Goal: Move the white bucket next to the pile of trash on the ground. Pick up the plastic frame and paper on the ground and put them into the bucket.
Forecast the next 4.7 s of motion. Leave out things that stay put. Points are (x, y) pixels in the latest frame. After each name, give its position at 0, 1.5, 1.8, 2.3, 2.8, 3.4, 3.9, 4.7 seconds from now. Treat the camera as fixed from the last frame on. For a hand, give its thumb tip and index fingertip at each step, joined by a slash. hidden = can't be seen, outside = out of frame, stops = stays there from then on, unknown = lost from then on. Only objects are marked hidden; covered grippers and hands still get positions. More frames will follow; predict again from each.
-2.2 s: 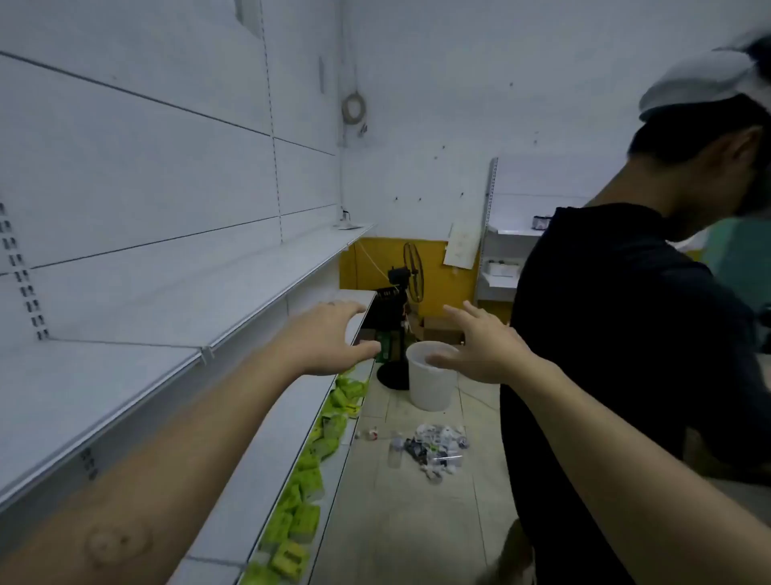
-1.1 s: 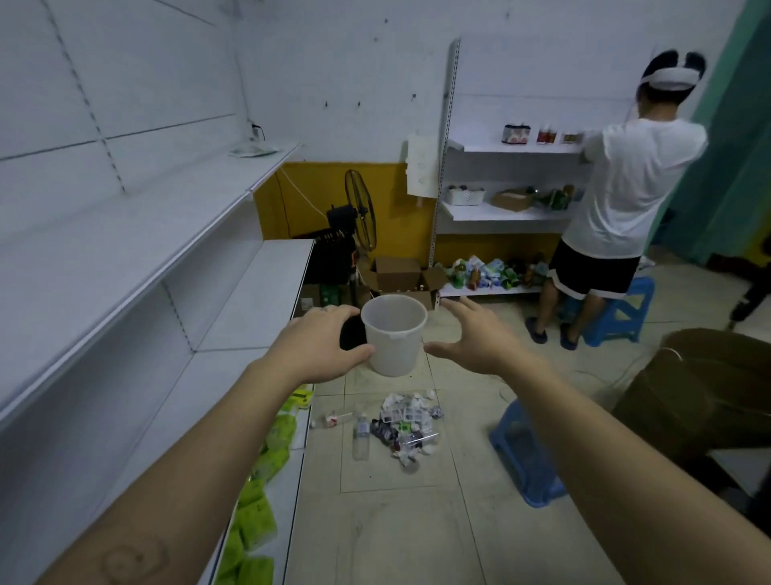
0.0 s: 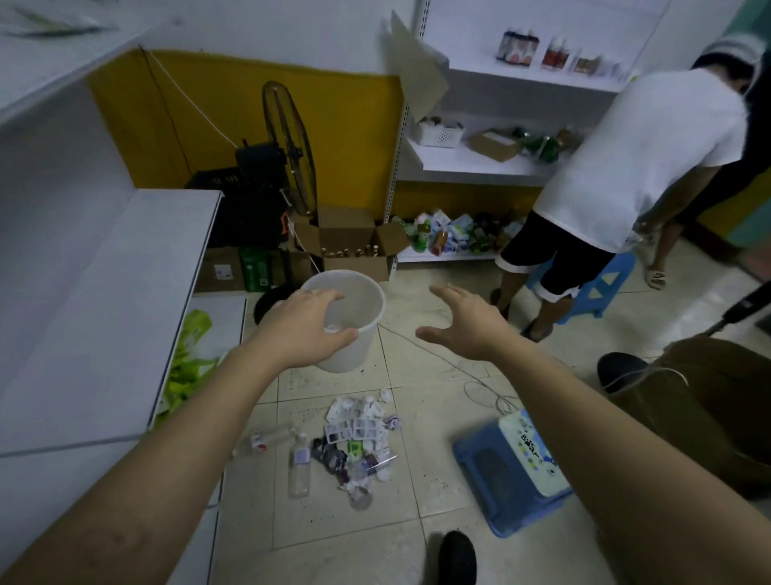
white plastic bucket: (345, 317) (345, 317) (345, 317) (339, 310) (357, 340) (363, 337) stops
left hand: (360, 328)/(342, 288) (378, 313)/(354, 314) (376, 347)/(357, 348) (371, 360)/(354, 356) (403, 387)/(385, 385) (412, 416)/(394, 418) (375, 429)/(359, 433) (375, 426)/(380, 432)
right hand: (413, 329)/(431, 281) (395, 322)/(380, 312) (381, 341)/(370, 334) (365, 332)/(359, 329) (391, 364)/(379, 358) (425, 395)/(413, 390) (405, 420)/(398, 413) (405, 413)/(396, 409)

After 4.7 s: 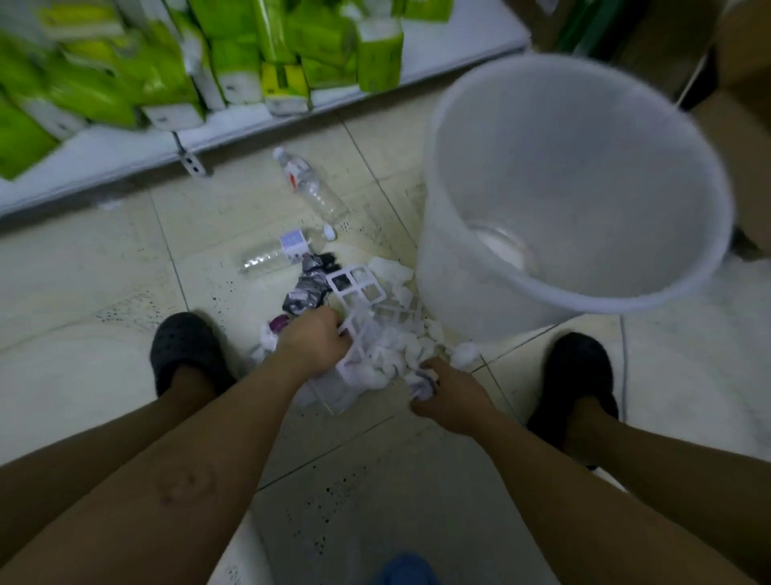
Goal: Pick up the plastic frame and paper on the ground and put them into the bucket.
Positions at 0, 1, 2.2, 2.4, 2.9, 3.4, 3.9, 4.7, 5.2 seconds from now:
white plastic grid frame: (359, 326) (347, 257) (547, 256) stops
crumpled printed paper ball: (422, 382) (538, 249) hidden hidden hidden hidden hidden hidden hidden
white plastic grid frame: (355, 286) (355, 286) (355, 286) (355, 286) (355, 286) (360, 303) (319, 266) (508, 194) hidden
crumpled white tissue: (389, 270) (389, 270) (389, 270) (389, 270) (363, 236) (367, 256) (345, 191) (625, 234) hidden
left hand: (347, 332)/(337, 346) (364, 246)/(347, 270) (367, 278)/(347, 239) (334, 299)/(327, 267) (347, 307)/(359, 274) (338, 307)/(342, 303) (281, 225)/(274, 245) (560, 136)/(542, 120) (431, 251)/(412, 211)
right hand: (410, 401)/(418, 376) (543, 278)/(544, 224) (433, 341)/(431, 292) (391, 338)/(399, 306) (361, 261)/(362, 250) (366, 272)/(364, 267) (352, 214)/(336, 210) (653, 215)/(641, 195) (542, 272)/(533, 240)

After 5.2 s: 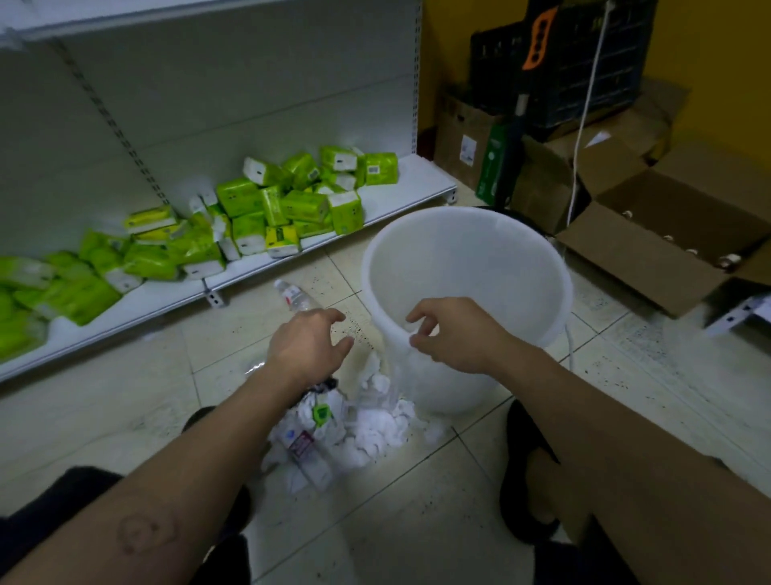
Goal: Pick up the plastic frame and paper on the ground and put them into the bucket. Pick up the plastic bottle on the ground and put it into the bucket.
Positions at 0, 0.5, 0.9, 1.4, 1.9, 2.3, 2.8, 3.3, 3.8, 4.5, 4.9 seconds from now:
crumpled black wrapper: (301, 368) (301, 368) (311, 374) (305, 373) (279, 338) (360, 285) (437, 289) (430, 312) (424, 334) stops
crumpled white tissue: hidden (381, 386) (381, 386) (365, 405) (341, 343) (459, 282) (489, 307) (464, 321) (439, 335) stops
plastic bottle with purple cap and label: (302, 450) (302, 450) (302, 450) (302, 450) (302, 450) (302, 450) (302, 450) (302, 450) (302, 450) (299, 439) (296, 433)
white plastic grid frame: hidden hidden hidden hidden hidden (376, 410) (376, 410) (376, 410) (376, 410) (364, 414) (356, 415)
left hand: (354, 335)/(344, 312) (289, 403)/(282, 386) (308, 390)/(309, 379) (295, 397)/(297, 392) (268, 363)/(262, 329) (349, 304)/(342, 289) (440, 294)/(427, 269) (357, 387)/(343, 353) (298, 452)/(279, 435) (326, 443)/(285, 425) (324, 443)/(280, 414)
right hand: (409, 337)/(408, 319) (347, 415)/(354, 402) (350, 385)/(355, 366) (346, 393)/(349, 403) (336, 356)/(330, 341) (462, 283)/(461, 284) (490, 325)/(489, 276) (396, 372)/(391, 337) (376, 467)/(379, 442) (372, 416)/(375, 402) (370, 424)/(368, 424)

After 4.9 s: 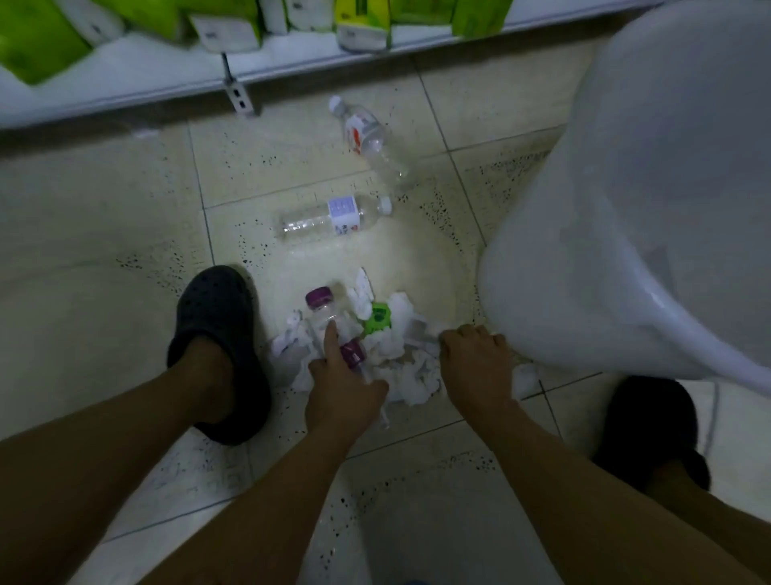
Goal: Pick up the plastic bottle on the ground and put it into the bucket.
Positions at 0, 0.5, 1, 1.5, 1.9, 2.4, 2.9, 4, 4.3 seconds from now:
plastic bottle with purple cap and label: (347, 347) (373, 323) (715, 120) (698, 232) (687, 265) (674, 301) stops
white plastic grid frame: (428, 338) (495, 351) outside outside stops
clear bottle with pale blue label: (334, 217) (334, 217) (334, 217) (334, 217) (334, 217) (334, 217) (334, 217) (338, 234) (344, 206)
clear bottle with red and white label: (371, 141) (371, 141) (371, 141) (371, 141) (371, 141) (371, 141) (371, 141) (402, 223) (403, 207)
left hand: (387, 377)/(328, 318) (413, 393)/(340, 262) outside outside (699, 303)/(678, 216) (352, 350)/(316, 271) (325, 248)/(310, 196) (327, 266)/(314, 236) (340, 248)/(316, 221)
right hand: (452, 363)/(451, 365) (537, 338)/(533, 362) outside outside outside (469, 397)/(480, 322) (401, 238)/(419, 212) (402, 268)/(425, 236) (400, 252)/(432, 216)

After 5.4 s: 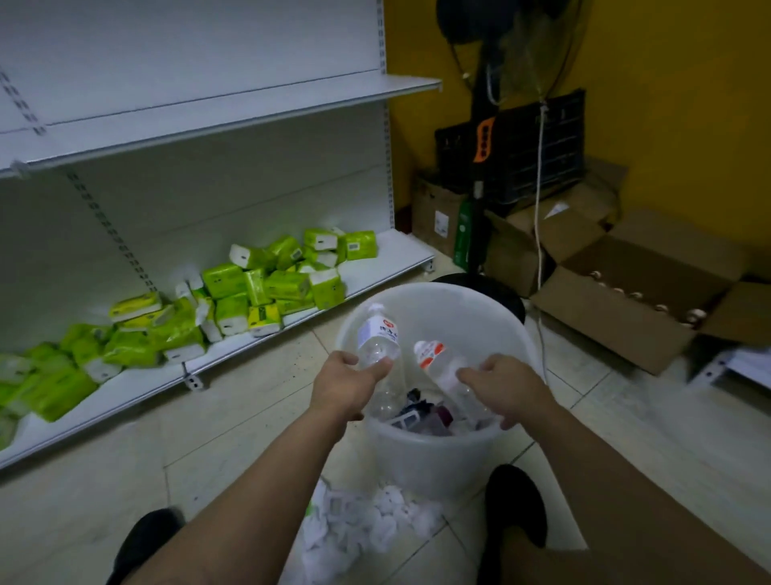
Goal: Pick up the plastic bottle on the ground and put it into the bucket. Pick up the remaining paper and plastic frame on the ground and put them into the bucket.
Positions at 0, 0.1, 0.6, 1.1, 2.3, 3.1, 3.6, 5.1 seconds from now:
clear bottle with pale blue label: (378, 356) (392, 365) (407, 393) stops
clear bottle with red and white label: (451, 378) (457, 381) (459, 402) stops
crumpled white tissue: hidden hidden hidden hidden (299, 581) (266, 537) (249, 437) hidden
large crumpled white tissue: hidden hidden hidden hidden (371, 515) (336, 534) (317, 414) hidden
left hand: (390, 356)/(360, 360) (403, 353)/(377, 364) (417, 370)/(385, 357) (298, 459)/(279, 430) (289, 584)/(289, 564) (259, 527)/(259, 533) (239, 433)/(239, 433) (309, 509)/(298, 482)
right hand: (458, 368)/(477, 373) (470, 368)/(490, 379) (470, 360)/(495, 339) (317, 461)/(325, 405) (366, 565)/(372, 549) (346, 525)/(349, 531) (333, 423)/(332, 432) (358, 550)/(360, 496)

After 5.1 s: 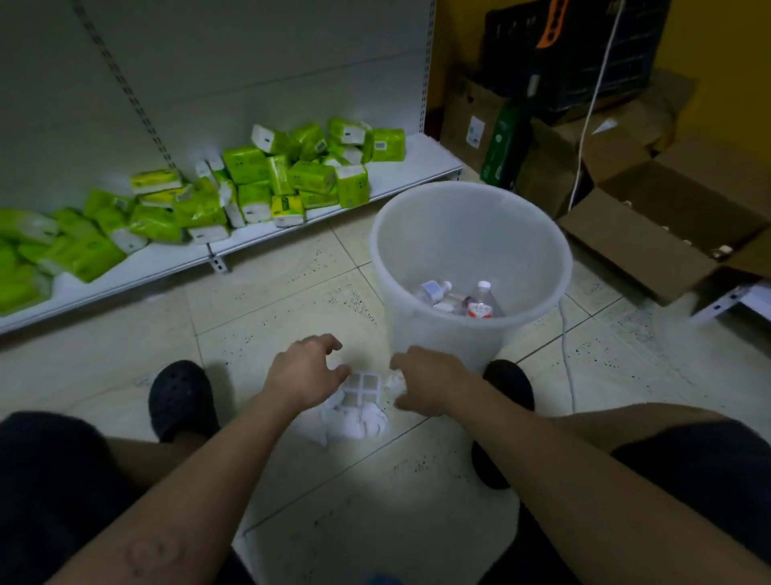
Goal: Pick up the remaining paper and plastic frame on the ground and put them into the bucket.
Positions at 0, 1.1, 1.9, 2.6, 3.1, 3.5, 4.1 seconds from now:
crumpled white tissue: (349, 422) (356, 427) (363, 432) (364, 406) (332, 315) (351, 277) (450, 302)
crumpled white tissue: (373, 420) (372, 417) (390, 437) (387, 411) (377, 338) (451, 272) (467, 299)
left hand: (350, 364)/(338, 344) (360, 441)/(357, 435) (351, 440)/(353, 430) (358, 405)/(352, 406) (325, 327)/(318, 319) (346, 285)/(344, 292) (434, 271)/(417, 250)
right hand: (393, 398)/(393, 361) (374, 443)/(372, 432) (385, 436)/(387, 426) (377, 406)/(379, 407) (369, 318)/(374, 335) (452, 267)/(447, 264) (469, 262)/(479, 230)

